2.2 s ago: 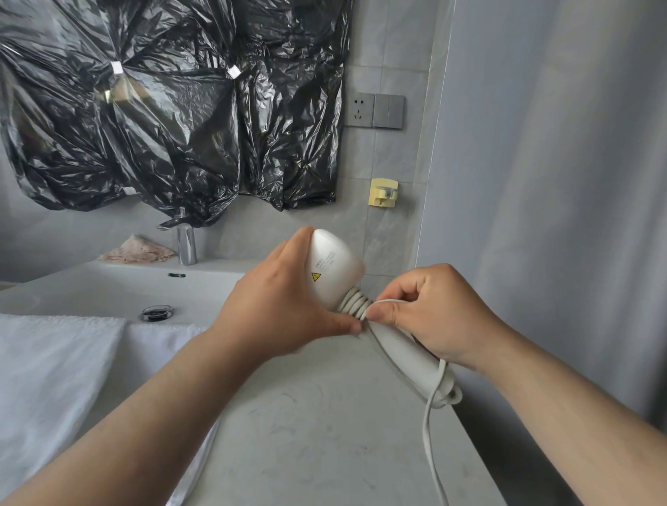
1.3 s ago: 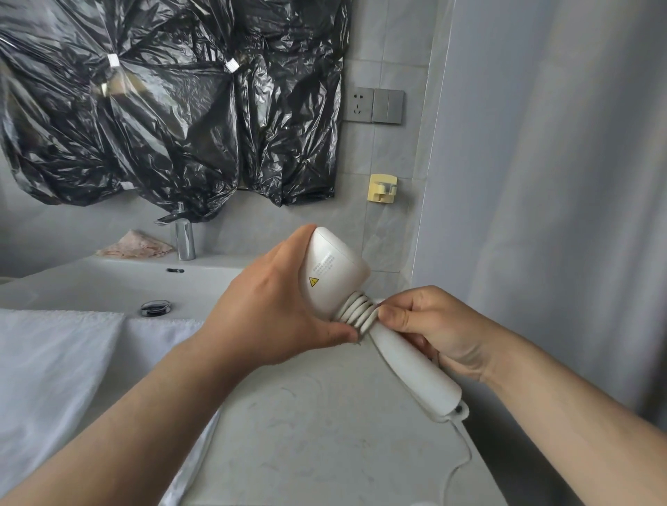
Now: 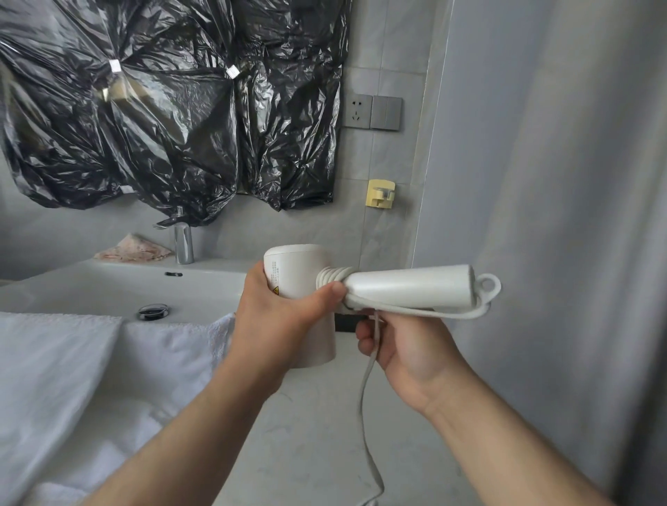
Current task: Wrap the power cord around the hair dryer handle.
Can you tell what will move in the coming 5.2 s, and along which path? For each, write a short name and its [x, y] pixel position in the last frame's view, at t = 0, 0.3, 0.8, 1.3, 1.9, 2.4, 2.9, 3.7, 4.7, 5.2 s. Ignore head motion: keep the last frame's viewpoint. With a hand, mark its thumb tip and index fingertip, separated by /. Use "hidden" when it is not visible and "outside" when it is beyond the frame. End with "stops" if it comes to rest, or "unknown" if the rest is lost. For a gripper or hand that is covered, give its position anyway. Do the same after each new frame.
white hair dryer with power cord: [333, 278] [320, 269] [336, 299] [352, 306] [347, 325] [336, 283] [331, 268] [341, 307] [353, 319] [352, 333]
left hand: [344, 288]/[303, 265] [332, 273]/[278, 253] [342, 317]/[302, 264] [355, 326]/[315, 242] [335, 334]/[322, 238] [318, 289]/[311, 256] [318, 269]/[281, 238] [333, 310]/[291, 228] [340, 320]/[315, 238] [336, 328]/[326, 272]
right hand: [359, 301]/[349, 289] [341, 320]/[318, 306] [347, 308]/[352, 315] [361, 316]/[376, 311] [357, 335]/[373, 329] [381, 290]/[378, 276] [338, 307]/[321, 293] [357, 319]/[370, 320] [379, 323]/[374, 352] [376, 328]/[392, 363]

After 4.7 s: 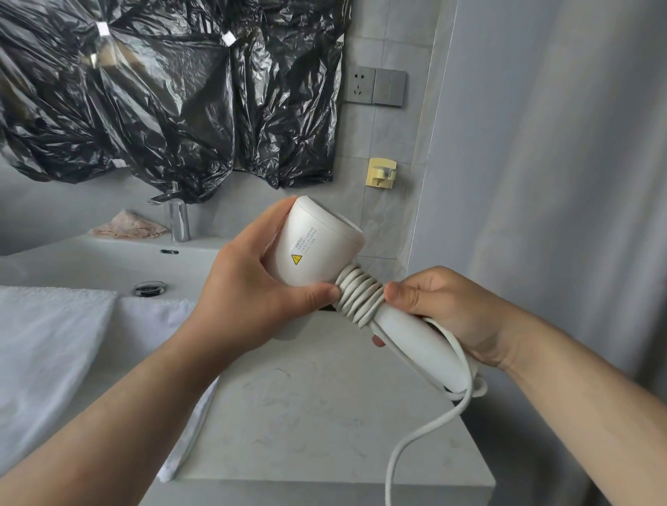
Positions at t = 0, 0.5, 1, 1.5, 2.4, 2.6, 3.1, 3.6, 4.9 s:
white hair dryer with power cord: [354, 291] [353, 305] [334, 349] [336, 342] [340, 277] [336, 272] [340, 281] [342, 297] [346, 325]
left hand: [341, 291]/[316, 207] [337, 298]/[326, 243] [325, 327]/[331, 282] [325, 320]/[332, 278] [323, 258]/[300, 252] [314, 252]/[286, 246] [330, 268]/[288, 236] [335, 281]/[310, 235] [328, 307]/[324, 274]
right hand: [381, 294]/[374, 326] [378, 297]/[392, 337] [359, 358]/[375, 394] [371, 359]/[398, 386] [371, 299]/[376, 309] [359, 297]/[348, 312] [361, 300]/[378, 323] [361, 314]/[366, 316] [386, 325]/[388, 332]

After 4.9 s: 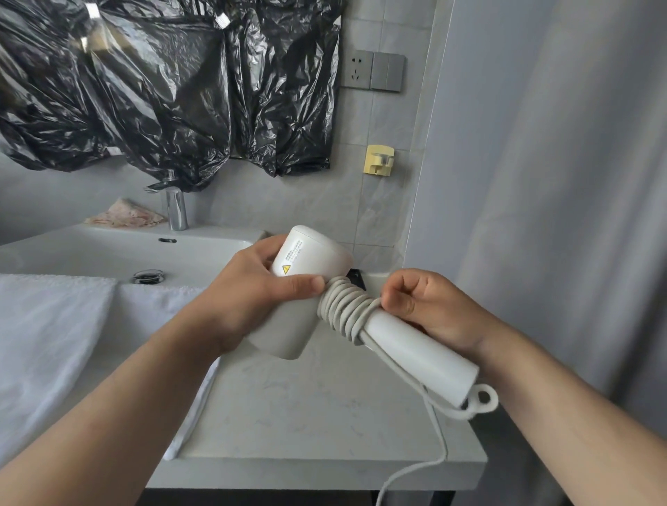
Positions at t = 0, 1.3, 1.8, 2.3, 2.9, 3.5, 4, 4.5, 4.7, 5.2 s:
white hair dryer with power cord: [342, 307] [324, 249] [317, 244] [328, 286] [339, 288] [335, 257] [323, 237] [328, 227] [332, 241] [342, 266]
left hand: [325, 289]/[321, 258] [301, 235]/[287, 245] [300, 231]/[266, 228] [315, 269]/[290, 235] [321, 270]/[303, 240] [308, 245]/[305, 241] [293, 220]/[279, 227] [310, 218]/[273, 217] [316, 231]/[274, 217] [331, 258]/[298, 213]
right hand: [380, 305]/[383, 313] [354, 279]/[355, 260] [345, 277]/[335, 277] [359, 289]/[348, 286] [369, 296]/[379, 288] [389, 255]/[384, 245] [350, 273]/[340, 266] [345, 280]/[331, 271] [352, 290]/[355, 281] [364, 281]/[364, 284]

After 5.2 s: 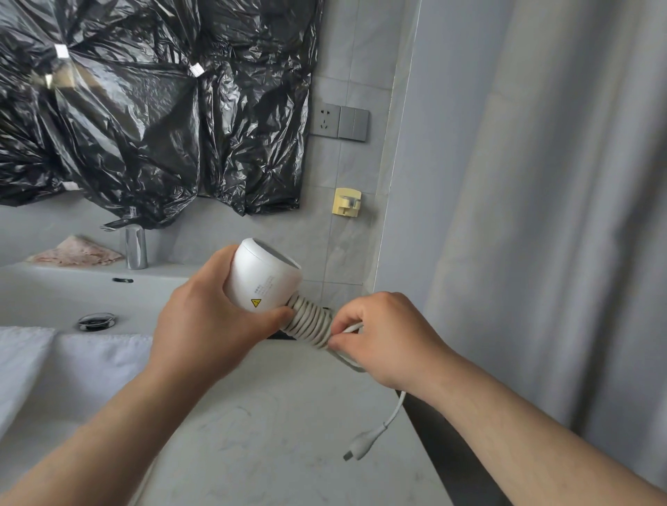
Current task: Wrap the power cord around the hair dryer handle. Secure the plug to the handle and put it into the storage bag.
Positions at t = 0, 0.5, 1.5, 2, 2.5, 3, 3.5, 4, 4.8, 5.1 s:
white hair dryer with power cord: [304, 318] [312, 330] [296, 296] [279, 297] [283, 326] [293, 348] [280, 332] [269, 372] [276, 427] [268, 446]
left hand: [293, 310]/[260, 264] [292, 319]/[278, 273] [269, 283]/[258, 280] [257, 286]/[222, 270] [267, 316]/[240, 273] [267, 335]/[261, 287] [251, 331]/[257, 327] [248, 374]/[256, 390] [247, 434]/[256, 453] [282, 410]/[267, 360]
right hand: [327, 333]/[328, 335] [335, 350]/[351, 336] [332, 320]/[346, 327] [313, 353]/[296, 336] [355, 336]/[333, 318] [337, 329]/[351, 333] [345, 332]/[341, 319] [312, 351]/[303, 365] [299, 381]/[309, 402] [306, 398]/[280, 397]

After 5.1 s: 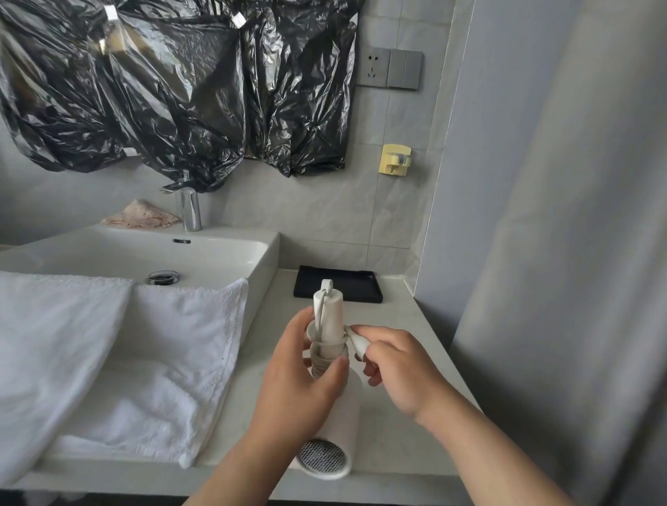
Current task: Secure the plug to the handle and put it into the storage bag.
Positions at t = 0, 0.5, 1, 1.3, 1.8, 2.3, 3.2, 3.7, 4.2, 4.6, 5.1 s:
white hair dryer with power cord: [332, 391] [347, 378] [341, 366] [333, 353] [335, 358] [338, 355] [343, 356] [340, 364] [335, 365] [340, 365] [346, 364]
left hand: [345, 359]/[328, 310] [343, 339]/[335, 328] [349, 341]/[341, 322] [336, 327]/[334, 311] [344, 345]/[341, 311] [341, 328]/[338, 312] [346, 330]/[354, 319] [341, 326]/[344, 306] [343, 316]/[332, 308] [348, 322]/[340, 311] [356, 326]/[344, 312]
right hand: [368, 350]/[340, 348] [377, 315]/[376, 313] [358, 317]/[362, 315] [351, 313]/[361, 308] [347, 316]/[355, 304] [365, 323]/[357, 310] [363, 312]/[360, 310] [351, 324]/[339, 313] [344, 328]/[337, 331] [356, 337]/[354, 337] [361, 309]/[369, 314]

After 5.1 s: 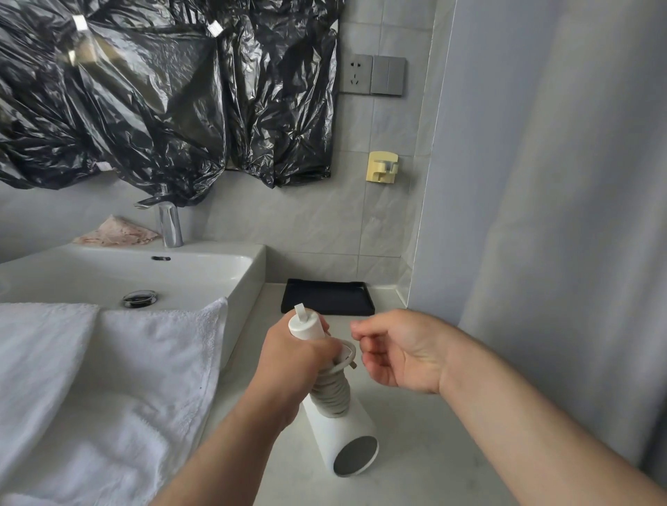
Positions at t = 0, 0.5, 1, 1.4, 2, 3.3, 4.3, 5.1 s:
white hair dryer with power cord: [331, 394] [330, 393] [344, 389] [354, 390] [365, 394] [377, 409] [344, 386] [368, 416]
left hand: [341, 351]/[329, 335] [344, 343]/[332, 343] [362, 344]/[349, 344] [364, 349]/[349, 342] [396, 350]/[385, 341] [402, 364]/[380, 365] [327, 322]/[329, 333] [319, 355]/[319, 357]
right hand: [348, 330]/[355, 336] [355, 341]/[339, 341] [365, 378]/[353, 361] [390, 413]/[387, 398] [377, 385]/[404, 416] [401, 412]/[429, 456] [380, 404]/[367, 394] [386, 437]/[419, 377]

